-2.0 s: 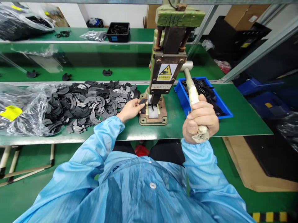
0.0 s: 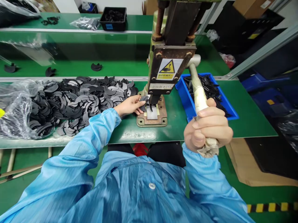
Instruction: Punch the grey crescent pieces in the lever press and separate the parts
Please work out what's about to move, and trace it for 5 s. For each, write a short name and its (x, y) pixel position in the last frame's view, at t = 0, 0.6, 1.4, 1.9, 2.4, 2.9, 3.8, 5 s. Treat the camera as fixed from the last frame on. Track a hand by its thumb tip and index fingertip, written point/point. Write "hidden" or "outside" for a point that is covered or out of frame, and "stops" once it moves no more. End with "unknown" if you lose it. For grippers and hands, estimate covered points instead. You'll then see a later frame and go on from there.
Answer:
tape-wrapped press lever: (200, 99) (200, 99) (210, 99) outside stops
grey crescent piece: (144, 98) (145, 99) (144, 101) (130, 122) (137, 130) (140, 127) (134, 109) (116, 71)
black clip with crescent piece: (151, 107) (151, 107) (150, 106) (140, 129) (147, 138) (148, 136) (137, 116) hidden
left hand: (149, 103)/(142, 103) (148, 104)/(144, 104) (149, 103)/(144, 105) (137, 128)/(131, 127) (146, 138)/(138, 136) (147, 133)/(138, 131) (139, 109)/(132, 114) (135, 131)/(132, 137)
right hand: (194, 133)/(199, 134) (195, 133)/(200, 134) (215, 132)/(227, 118) (144, 132)/(146, 121) (145, 134)/(146, 130) (148, 135)/(148, 129) (167, 127)/(166, 120) (206, 125)/(201, 122)

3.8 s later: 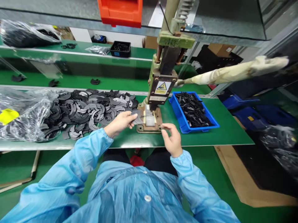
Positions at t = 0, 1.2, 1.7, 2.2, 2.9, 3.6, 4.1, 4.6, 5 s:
tape-wrapped press lever: (228, 74) (228, 74) (228, 74) (228, 74) (228, 74) (228, 74) (228, 74) (205, 94) (191, 106)
grey crescent piece: (136, 115) (121, 86) stops
small black plastic clip: hidden hidden hidden (201, 115) (150, 143) (150, 146) (147, 117) (150, 114) (150, 114)
left hand: (141, 115)/(134, 120) (135, 136)/(132, 141) (136, 137)/(132, 141) (136, 133)/(131, 139) (145, 147)/(148, 139) (147, 147)/(146, 146) (145, 117)/(142, 116) (147, 115)/(148, 116) (146, 116)/(148, 115)
right hand: (162, 131)/(162, 125) (193, 130)/(189, 128) (206, 126)/(203, 124) (200, 115)/(203, 116) (152, 147)/(153, 142) (150, 148)/(150, 144) (220, 103)/(219, 88) unknown

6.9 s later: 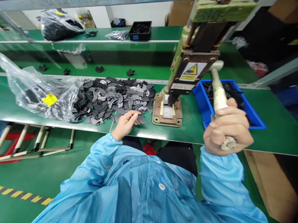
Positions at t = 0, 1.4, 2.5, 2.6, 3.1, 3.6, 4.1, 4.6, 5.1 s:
tape-wrapped press lever: (220, 99) (223, 100) (220, 99) (221, 100) (221, 100) (222, 100) (222, 100) outside outside
small black plastic clip: (168, 105) (168, 105) (168, 105) (168, 105) (168, 105) (168, 105) (168, 105) (166, 108) (168, 128)
grey crescent piece: (139, 116) (168, 107) (168, 108) (168, 108) (168, 108) (168, 108) (168, 108) (165, 109) (165, 127)
grey crescent piece: hidden hidden (136, 130) (138, 135) (158, 101) (161, 100) (161, 101) (159, 104) (159, 119)
left hand: (139, 114)/(140, 114) (171, 107)/(167, 105) (133, 137)/(137, 132) (135, 138)/(139, 137) (161, 105)/(157, 107) (164, 104)/(160, 104) (167, 105)/(160, 105) (165, 103)/(159, 107) (163, 122)/(153, 126)
right hand: (212, 130)/(212, 132) (212, 130)/(214, 134) (213, 131)/(213, 132) (215, 131)/(214, 133) (215, 129)/(213, 133) (217, 131)/(214, 133) (217, 131)/(215, 133) (295, 95)/outside (159, 130)/(161, 125)

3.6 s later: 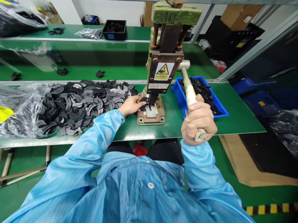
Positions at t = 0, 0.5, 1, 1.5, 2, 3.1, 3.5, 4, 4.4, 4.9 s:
tape-wrapped press lever: (190, 95) (190, 95) (238, 65) (264, 36) stops
small black plastic clip: (150, 105) (150, 105) (148, 107) (149, 128) (153, 131) (146, 131) (148, 131) (128, 76) hidden hidden
grey crescent piece: (149, 107) (149, 107) (147, 108) (146, 127) (150, 130) (143, 135) (146, 133) (127, 78) hidden hidden
grey crescent piece: (144, 99) (144, 99) (141, 104) (138, 121) (143, 123) (144, 125) (142, 129) (126, 76) (119, 73) (119, 73)
left hand: (146, 103)/(141, 104) (148, 104)/(142, 105) (145, 102)/(141, 106) (142, 123)/(135, 127) (149, 126)/(139, 130) (143, 128)/(138, 130) (145, 126)/(141, 131) (131, 75)/(128, 78) (114, 69)/(112, 67) (54, 130)/(47, 127)
right hand: (188, 124)/(188, 126) (189, 124)/(189, 126) (233, 88)/(267, 46) (141, 130)/(144, 125) (146, 132)/(148, 129) (146, 134)/(145, 133) (150, 133)/(148, 128) (173, 117)/(172, 114) (174, 116)/(171, 114) (170, 115)/(168, 113)

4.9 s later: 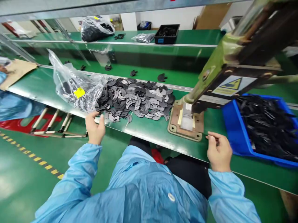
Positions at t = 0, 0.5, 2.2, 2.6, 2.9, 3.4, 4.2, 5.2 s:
tape-wrapped press lever: (286, 79) (286, 79) (286, 79) (286, 79) (286, 79) (286, 79) (286, 79) (262, 126)
small black plastic clip: hidden hidden (296, 130) (248, 142) (181, 149) (179, 153) (187, 116) (189, 116)
left hand: (104, 115)/(101, 110) (125, 118)/(113, 109) unknown
right hand: (212, 137)/(210, 133) (211, 138)/(210, 134) (291, 134)/(291, 130) (255, 143)/(264, 142) (188, 154)/(187, 148) (182, 157)/(180, 150) unknown

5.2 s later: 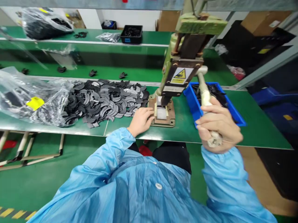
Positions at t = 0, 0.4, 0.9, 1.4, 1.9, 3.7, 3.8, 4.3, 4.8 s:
grey crescent piece: hidden hidden hidden hidden (107, 113) (159, 109) (159, 109) (162, 108) (162, 108)
left hand: (154, 117)/(156, 113) (104, 122)/(102, 116) (94, 121)/(94, 114) (95, 119)/(94, 114) (110, 115)/(105, 109) (165, 106)/(161, 104) (166, 106)/(162, 103) (154, 130)/(156, 126) (117, 118)/(116, 110)
right hand: (199, 129)/(198, 129) (204, 131)/(200, 128) (206, 128)/(201, 128) (207, 126)/(202, 129) (206, 126)/(202, 129) (207, 127)/(201, 128) (208, 128)/(202, 130) (206, 129)/(202, 128) (204, 128)/(201, 128)

